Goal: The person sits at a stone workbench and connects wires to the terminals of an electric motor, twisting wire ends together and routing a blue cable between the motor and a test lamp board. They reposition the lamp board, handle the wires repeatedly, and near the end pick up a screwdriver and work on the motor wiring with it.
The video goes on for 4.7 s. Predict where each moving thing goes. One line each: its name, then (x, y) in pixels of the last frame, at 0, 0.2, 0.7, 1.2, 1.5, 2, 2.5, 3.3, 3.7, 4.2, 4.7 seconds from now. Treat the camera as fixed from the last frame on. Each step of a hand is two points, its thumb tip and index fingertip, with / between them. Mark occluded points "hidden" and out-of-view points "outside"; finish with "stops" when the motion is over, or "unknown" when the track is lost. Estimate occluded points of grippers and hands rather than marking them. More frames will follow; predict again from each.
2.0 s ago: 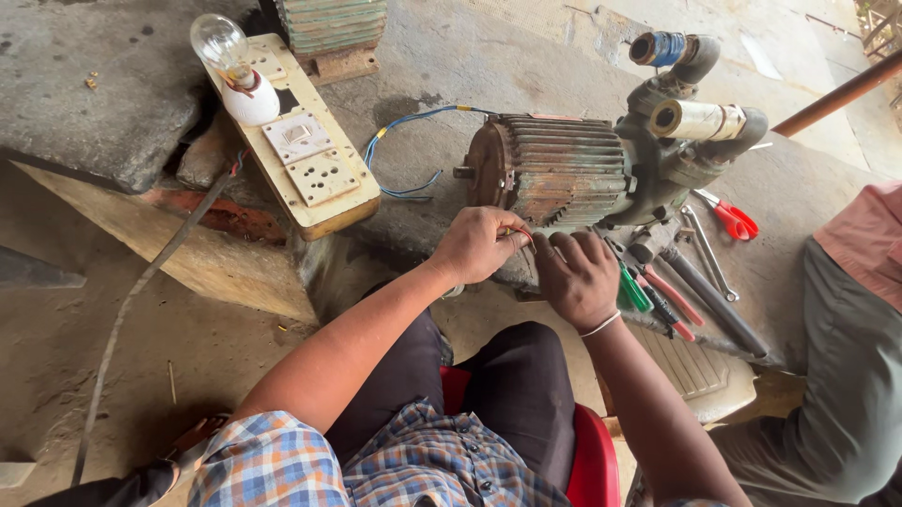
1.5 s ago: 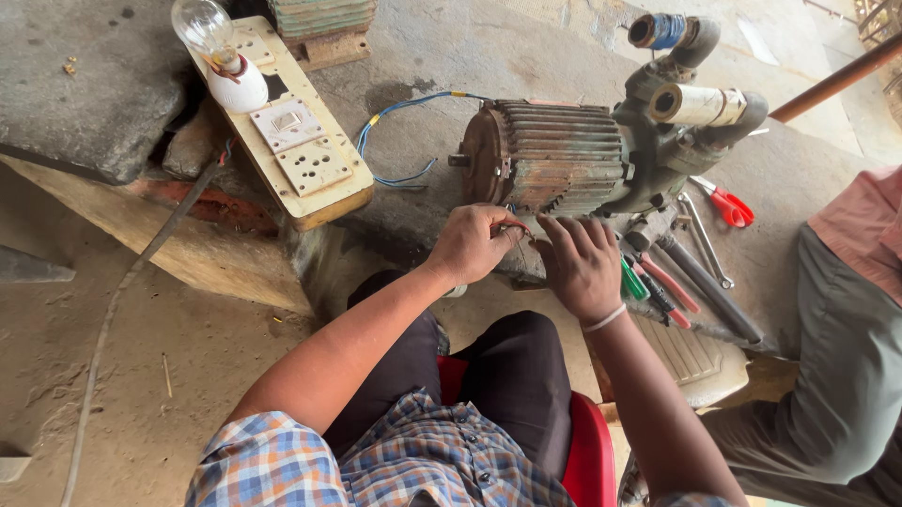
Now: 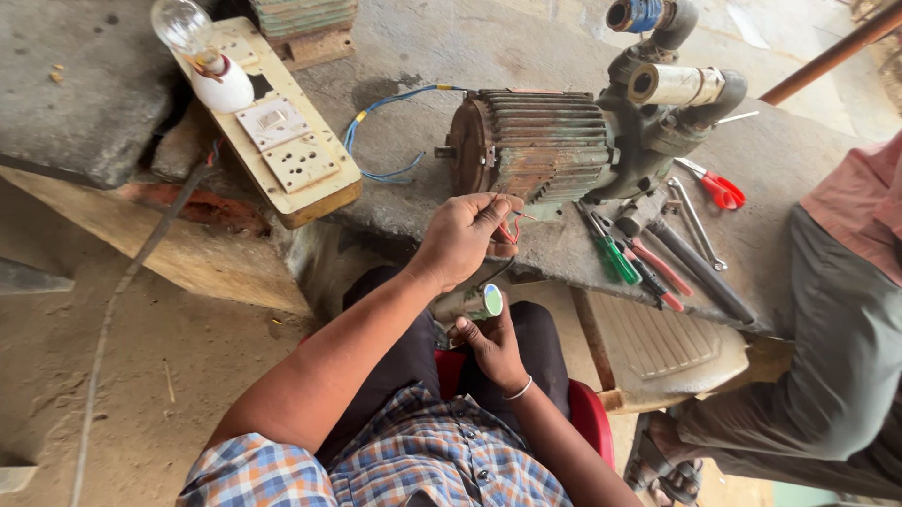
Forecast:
silver cylindrical capacitor: (469, 304) (513, 316) (562, 236) stops
bunch of multicoloured motor lead wires: (509, 230) (503, 224) (497, 225) (500, 219) (502, 215) (504, 212) (503, 213) (502, 210) (495, 228) stops
left hand: (506, 199)/(524, 207) (500, 201)/(511, 195) (498, 241)/(500, 232) (503, 239)/(507, 234) (510, 236)/(510, 239) (507, 239)/(518, 232) (508, 241)/(518, 234) (510, 241)/(519, 233) (452, 203)/(450, 202) (468, 246)/(471, 246) (465, 254)/(453, 233)
right hand: (461, 324)/(478, 294) (497, 326)/(511, 295) (546, 264)/(546, 246) (516, 252)/(526, 234) (522, 250)/(524, 243) (532, 252)/(534, 249) (531, 247)/(523, 258) (529, 258)/(534, 251) (573, 274)/(548, 299) (493, 344)/(484, 356) (484, 349)/(478, 359)

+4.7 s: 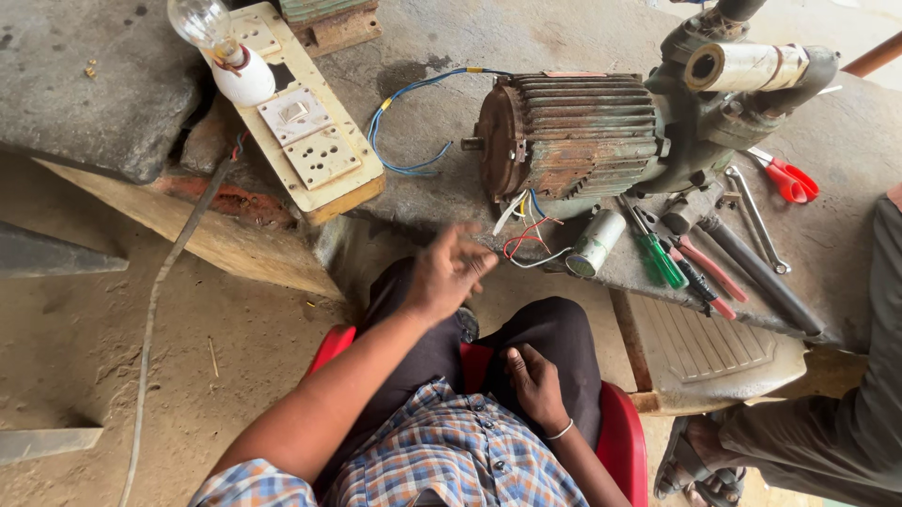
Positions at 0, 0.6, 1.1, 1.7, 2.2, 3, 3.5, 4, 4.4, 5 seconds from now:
bunch of multicoloured motor lead wires: (524, 227) (522, 225) (521, 226) (523, 224) (522, 225) (536, 218) (532, 213) (544, 228) (542, 221) (533, 227)
left hand: (491, 256)/(479, 232) (521, 225)/(517, 244) (517, 238)/(527, 237) (528, 236)/(530, 234) (532, 235)/(525, 233) (542, 255)/(548, 229) (588, 224)/(585, 216) (496, 215)/(488, 209) (565, 254)/(552, 233) (551, 260)/(542, 263)

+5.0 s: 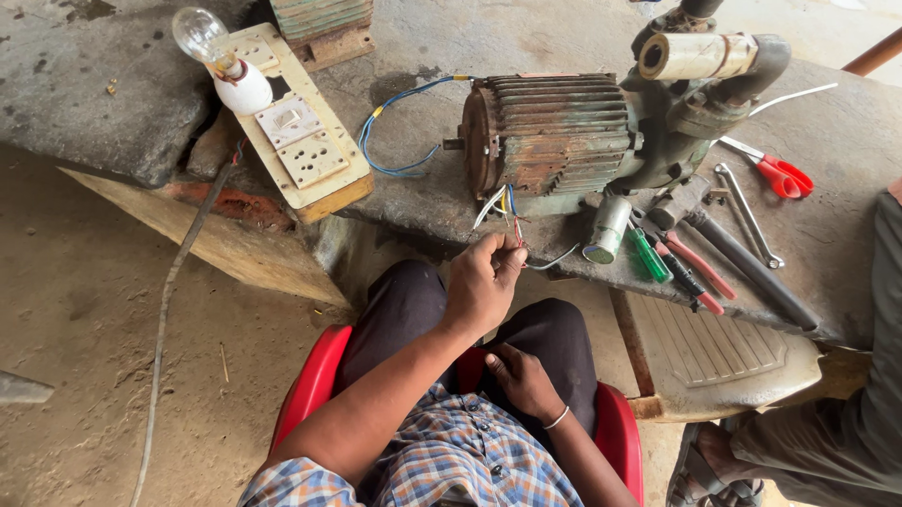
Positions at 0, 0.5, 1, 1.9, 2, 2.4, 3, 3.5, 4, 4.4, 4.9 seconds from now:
left hand: (525, 249)/(518, 253) (526, 247)/(525, 245) (512, 228)/(513, 225) (469, 201)/(459, 188) (479, 205)/(464, 187) (491, 211)/(471, 181) (474, 232)/(467, 215) (470, 238)/(465, 233) (501, 234)/(506, 235) (501, 241)/(486, 226) (500, 203)/(496, 211)
right hand: (487, 357)/(491, 359) (487, 357)/(492, 360) (487, 358)/(488, 356) (488, 360)/(493, 355) (489, 360)/(493, 356) (490, 360)/(495, 355) (489, 362)/(493, 354) (487, 362)/(491, 357) (487, 361)/(491, 356) (490, 359)/(491, 355) (539, 218)/(522, 219)

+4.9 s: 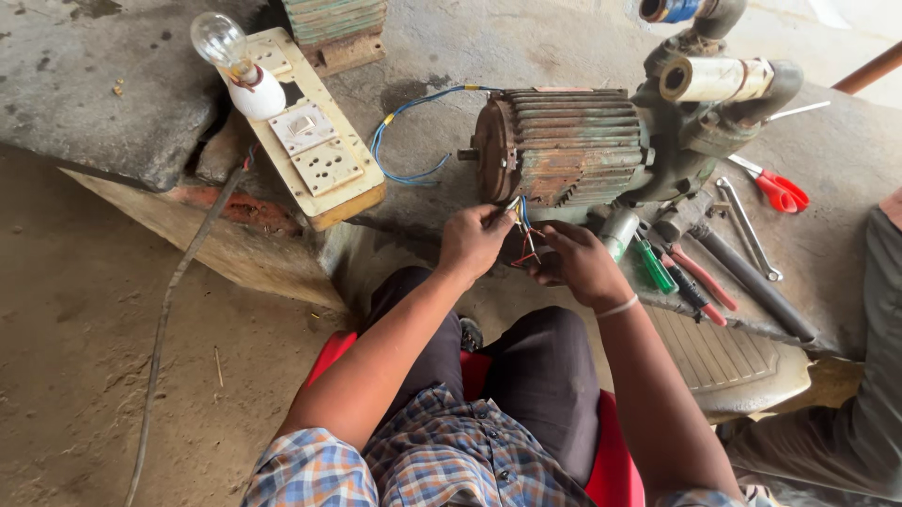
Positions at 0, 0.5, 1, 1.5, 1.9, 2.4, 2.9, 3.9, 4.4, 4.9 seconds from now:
smartphone in green case: hidden hidden hidden hidden hidden (296, 445) (284, 377) (455, 347) (485, 345) (558, 420)
left hand: (513, 214)/(508, 222) (518, 217)/(520, 224) (517, 217)/(520, 230) (502, 229)/(497, 223) (362, 289)/(360, 275) (186, 413)/(241, 375) (155, 353)/(257, 317) (405, 276)/(483, 296) (440, 271)/(513, 292) (419, 476)/(440, 456)
right hand: (552, 230)/(533, 230) (534, 235)/(535, 229) (548, 223)/(532, 237) (556, 229)/(557, 212) outside (279, 357)/(271, 423) (345, 354)/(319, 352) (468, 404)/(462, 351) (542, 357)/(488, 336) (604, 486)/(542, 459)

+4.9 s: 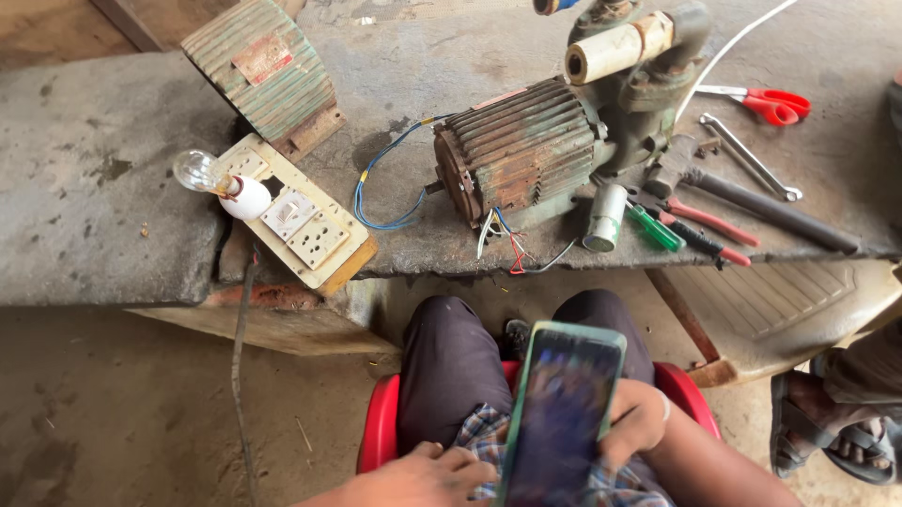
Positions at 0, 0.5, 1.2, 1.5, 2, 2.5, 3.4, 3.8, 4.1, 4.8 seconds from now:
left hand: (469, 501)/(487, 476) (450, 483)/(469, 462) (472, 454)/(484, 443) (444, 477)/(489, 438) (493, 253)/(473, 228) (523, 262)/(518, 255) stops
right hand: (618, 474)/(556, 461) outside (517, 506)/(518, 482) (555, 316)/(555, 317) (541, 235)/(540, 238) (539, 264)/(535, 271) (530, 270)/(534, 254) (532, 270)/(534, 256) (538, 251)/(528, 272) (540, 270)/(546, 258)

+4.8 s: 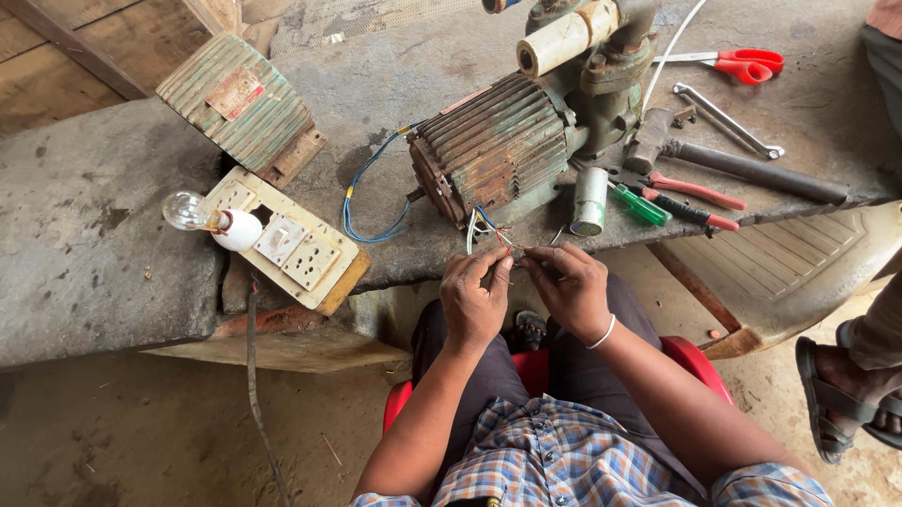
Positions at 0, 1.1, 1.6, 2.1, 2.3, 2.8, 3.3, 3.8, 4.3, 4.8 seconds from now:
blue cable with yellow tape: (350, 193) (350, 193) (350, 193) (350, 193) (350, 193) (350, 193) (350, 193) (350, 193) (373, 164) (215, 197)
left hand: (510, 260)/(505, 251) (502, 253)/(508, 249) (503, 252)/(509, 249) (504, 249)/(510, 247) (505, 251)/(511, 247) (498, 302)/(491, 270) (327, 292)/(344, 259) (406, 267)/(396, 236) (357, 194)/(345, 179) (18, 258)/(26, 232)
right hand: (526, 263)/(529, 251) (525, 257)/(513, 262) (521, 262)/(511, 261) (527, 261)/(527, 240) (521, 260)/(519, 251) (583, 252)/(548, 262) (865, 279)/(786, 230) (842, 283)/(756, 232) (860, 298)/(754, 249) (522, 276)/(458, 286)

